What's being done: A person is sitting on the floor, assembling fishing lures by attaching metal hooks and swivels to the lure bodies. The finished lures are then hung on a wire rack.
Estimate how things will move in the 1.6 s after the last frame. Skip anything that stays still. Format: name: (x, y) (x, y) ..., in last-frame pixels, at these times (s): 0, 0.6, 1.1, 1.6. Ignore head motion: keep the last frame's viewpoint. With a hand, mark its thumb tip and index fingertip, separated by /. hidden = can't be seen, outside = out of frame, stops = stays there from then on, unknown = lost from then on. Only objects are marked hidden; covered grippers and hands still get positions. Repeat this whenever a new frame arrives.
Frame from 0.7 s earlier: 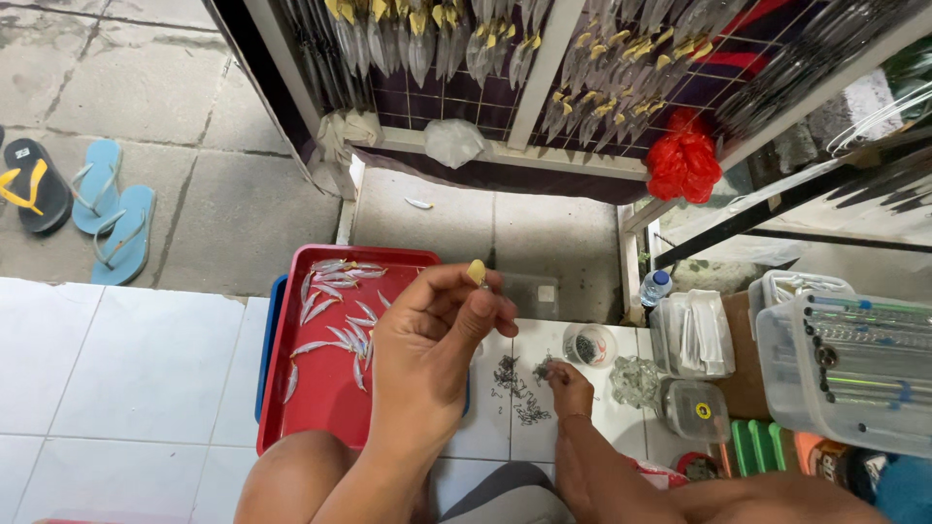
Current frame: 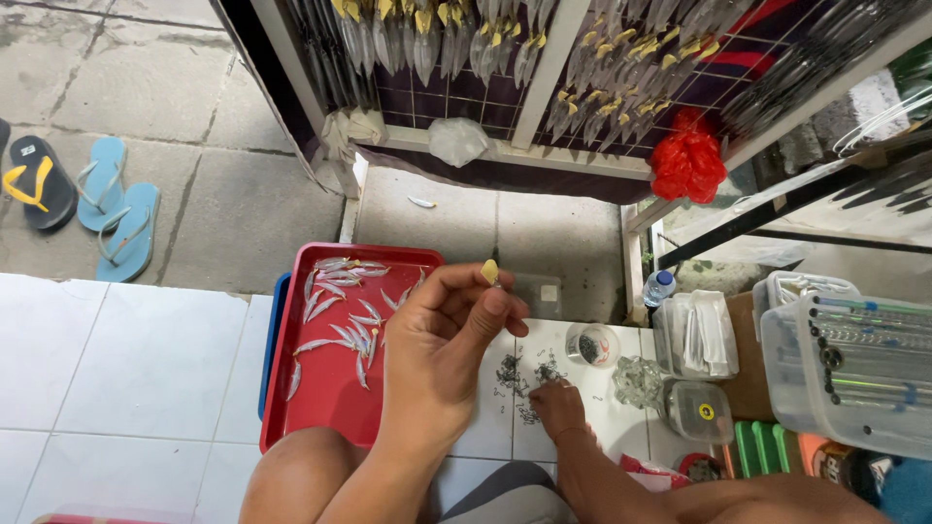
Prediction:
fishing lure with yellow tip: (491, 274) (494, 278) (505, 264) (580, 290)
left hand: (503, 296)/(503, 284) (507, 298)/(506, 284) (518, 279)/(521, 270) (588, 302)/(581, 290)
right hand: (532, 399)/(529, 397) (545, 412)/(534, 408) (534, 343)/(532, 339) (595, 297)/(594, 291)

